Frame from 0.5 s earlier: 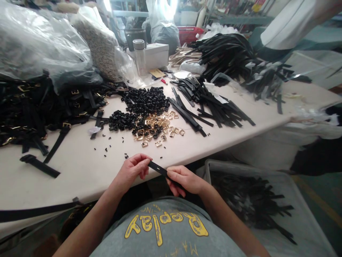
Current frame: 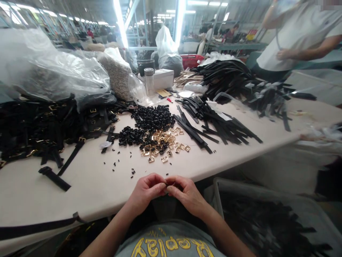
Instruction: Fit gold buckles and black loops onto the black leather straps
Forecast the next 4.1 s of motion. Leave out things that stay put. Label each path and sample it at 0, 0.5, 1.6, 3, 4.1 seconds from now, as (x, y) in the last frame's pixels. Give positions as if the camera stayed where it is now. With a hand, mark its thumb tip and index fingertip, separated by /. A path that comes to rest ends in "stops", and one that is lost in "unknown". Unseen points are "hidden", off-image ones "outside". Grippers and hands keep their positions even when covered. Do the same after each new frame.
black leather strap: (166, 187) (168, 181) (176, 179) (172, 172) (166, 183)
left hand: (165, 184)/(164, 185) (155, 179)/(155, 180) (160, 154)/(161, 156) (160, 168)/(158, 170) (160, 178)/(156, 181)
right hand: (167, 187)/(163, 183) (171, 188)/(169, 176) (173, 180)/(171, 180) (168, 173)/(166, 172) (163, 185)/(166, 190)

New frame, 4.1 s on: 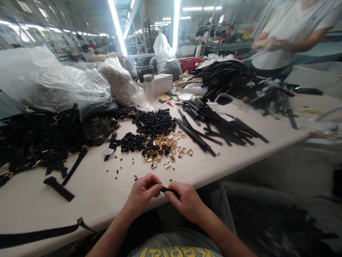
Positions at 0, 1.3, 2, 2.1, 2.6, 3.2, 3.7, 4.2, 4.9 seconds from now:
black leather strap: (169, 191) (183, 173) (174, 183) (172, 186) (167, 189) (172, 188) (169, 185) (167, 186) (168, 189)
gold buckle: hidden (168, 161) (157, 174) (158, 177) (161, 182) (163, 180) (169, 184) (164, 183) (169, 185)
left hand: (163, 186)/(160, 189) (167, 162)/(168, 158) (158, 178)/(156, 169) (157, 179)/(156, 172) (159, 178)/(160, 175) (163, 181)/(163, 175) (167, 182)/(162, 183) (163, 181)/(159, 183) (163, 185)/(165, 188)
right hand: (167, 192)/(170, 198) (183, 173)/(181, 177) (175, 186)/(174, 191) (174, 185)/(173, 189) (168, 191)/(165, 193) (169, 193)/(167, 197) (166, 189)/(171, 198) (169, 192)/(170, 200) (167, 192)/(172, 203)

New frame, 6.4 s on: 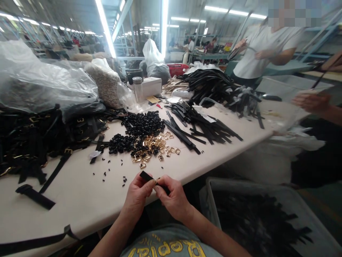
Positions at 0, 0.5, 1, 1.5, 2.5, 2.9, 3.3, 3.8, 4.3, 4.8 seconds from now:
black leather strap: (153, 181) (159, 183) (165, 185) (163, 157) (172, 148) (163, 150) (162, 151) (149, 157) (151, 161) (152, 163)
black keeper loop: hidden hidden hidden hidden hidden (165, 158) (163, 159) (152, 164) (153, 166) (154, 167)
gold buckle: (157, 181) (160, 181) (160, 183) (157, 172) (168, 168) hidden hidden hidden (160, 174) (160, 175)
black keeper loop: hidden hidden hidden hidden hidden hidden (117, 150) (145, 174) (152, 174) (153, 173)
left hand: (155, 179)/(151, 178) (154, 182)/(153, 189) (163, 190)/(159, 185) (157, 172)/(157, 172) (135, 164)/(135, 164) (117, 153)/(116, 152) (118, 153)/(119, 150) (146, 173)/(147, 170) (152, 173)/(151, 171) (152, 172)/(152, 170)
right hand: (156, 187)/(155, 190) (160, 183)/(163, 187) (165, 187)/(165, 188) (165, 163)/(161, 164) (168, 163)/(166, 165) (165, 166)/(165, 167) (164, 168)/(163, 168) (156, 174)/(156, 176) (156, 177)/(157, 179) (157, 177)/(160, 181)

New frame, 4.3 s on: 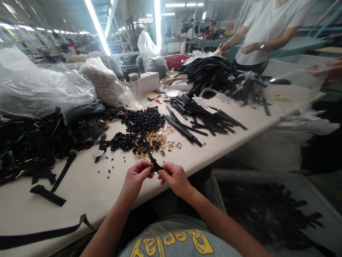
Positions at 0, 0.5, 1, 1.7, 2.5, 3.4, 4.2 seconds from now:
black leather strap: (151, 157) (153, 159) (154, 158) (156, 159) (154, 155) (149, 158) (144, 161)
black keeper loop: (153, 169) (155, 168) (158, 167) (160, 168) (163, 169) (157, 167) (157, 168)
left hand: (153, 168)/(152, 166) (153, 168)/(154, 165) (155, 166)/(154, 165) (156, 169)/(158, 167) (161, 173)/(162, 170) (151, 163)/(154, 168) (155, 167)/(153, 164)

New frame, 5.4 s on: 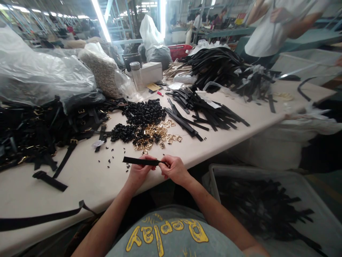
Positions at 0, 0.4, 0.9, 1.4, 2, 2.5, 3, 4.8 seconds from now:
black leather strap: (142, 162) (144, 159) (148, 159) (142, 153) (141, 152) (137, 159) (138, 164) hidden
gold buckle: (162, 163) (162, 164) (163, 164) hidden hidden hidden (152, 166) hidden
black keeper loop: (157, 163) (158, 163) (160, 161) (152, 162) (151, 160) (152, 161) (149, 166) hidden
left hand: (155, 162)/(155, 161) (157, 164)/(155, 162) (159, 164)/(158, 161) (149, 162)/(151, 158) (148, 162)/(150, 158) (151, 164)/(152, 162) (150, 168)/(149, 166) unknown
right hand: (159, 165)/(162, 168) (159, 165)/(161, 169) (160, 164)/(162, 170) (154, 163)/(156, 168) (152, 161)/(155, 166) (154, 162)/(156, 166) (152, 169)/(153, 170) (165, 155)/(163, 156)

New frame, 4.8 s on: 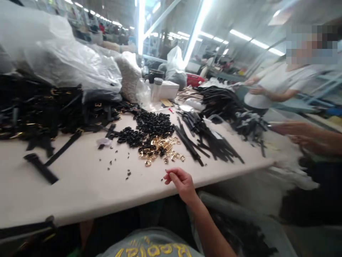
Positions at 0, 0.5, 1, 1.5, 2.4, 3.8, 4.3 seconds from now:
black leather strap: hidden (188, 142) (187, 141) (191, 146) (159, 163) (162, 169) (165, 174)
right hand: (172, 171)/(169, 172) (197, 149)/(197, 147) (197, 149)/(195, 151) (197, 152)/(194, 153) (157, 166)/(158, 160) (160, 170)/(159, 169) (163, 173)/(163, 177)

